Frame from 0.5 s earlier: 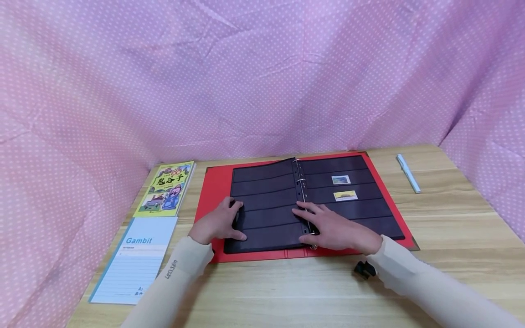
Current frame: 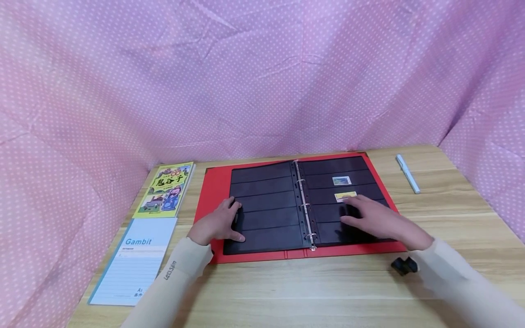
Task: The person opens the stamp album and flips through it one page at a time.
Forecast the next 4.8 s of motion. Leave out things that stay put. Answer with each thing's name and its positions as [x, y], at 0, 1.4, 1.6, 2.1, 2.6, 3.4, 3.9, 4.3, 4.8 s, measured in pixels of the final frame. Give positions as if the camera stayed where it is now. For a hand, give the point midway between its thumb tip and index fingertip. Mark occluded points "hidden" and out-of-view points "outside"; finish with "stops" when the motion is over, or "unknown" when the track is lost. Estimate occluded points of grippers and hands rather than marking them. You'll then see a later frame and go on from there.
black album page with two stamps: [346, 199] [346, 199] [345, 200] [345, 199] [336, 195] [329, 182] [310, 187] [271, 195] [276, 200]
left hand: [240, 224] [241, 224] [240, 224] [241, 224] [241, 224] [241, 224] [241, 225] [230, 199] [251, 215]
right hand: [342, 212] [371, 217] [368, 211] [370, 196] [355, 181] [356, 174] [324, 194] [305, 233] [306, 233]

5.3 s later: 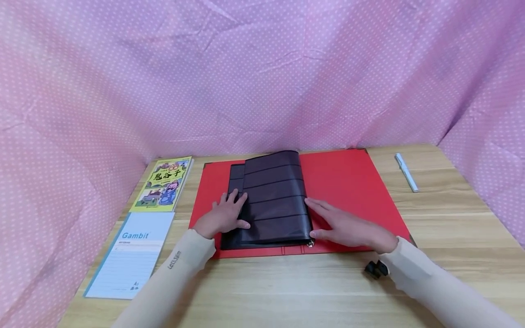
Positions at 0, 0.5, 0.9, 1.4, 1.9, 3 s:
black album page with two stamps: [274, 197] [270, 197] [264, 199] stops
left hand: [246, 211] [239, 210] [234, 214] [234, 216] unknown
right hand: [306, 219] [298, 220] [294, 224] [315, 234] [364, 210] [373, 201]

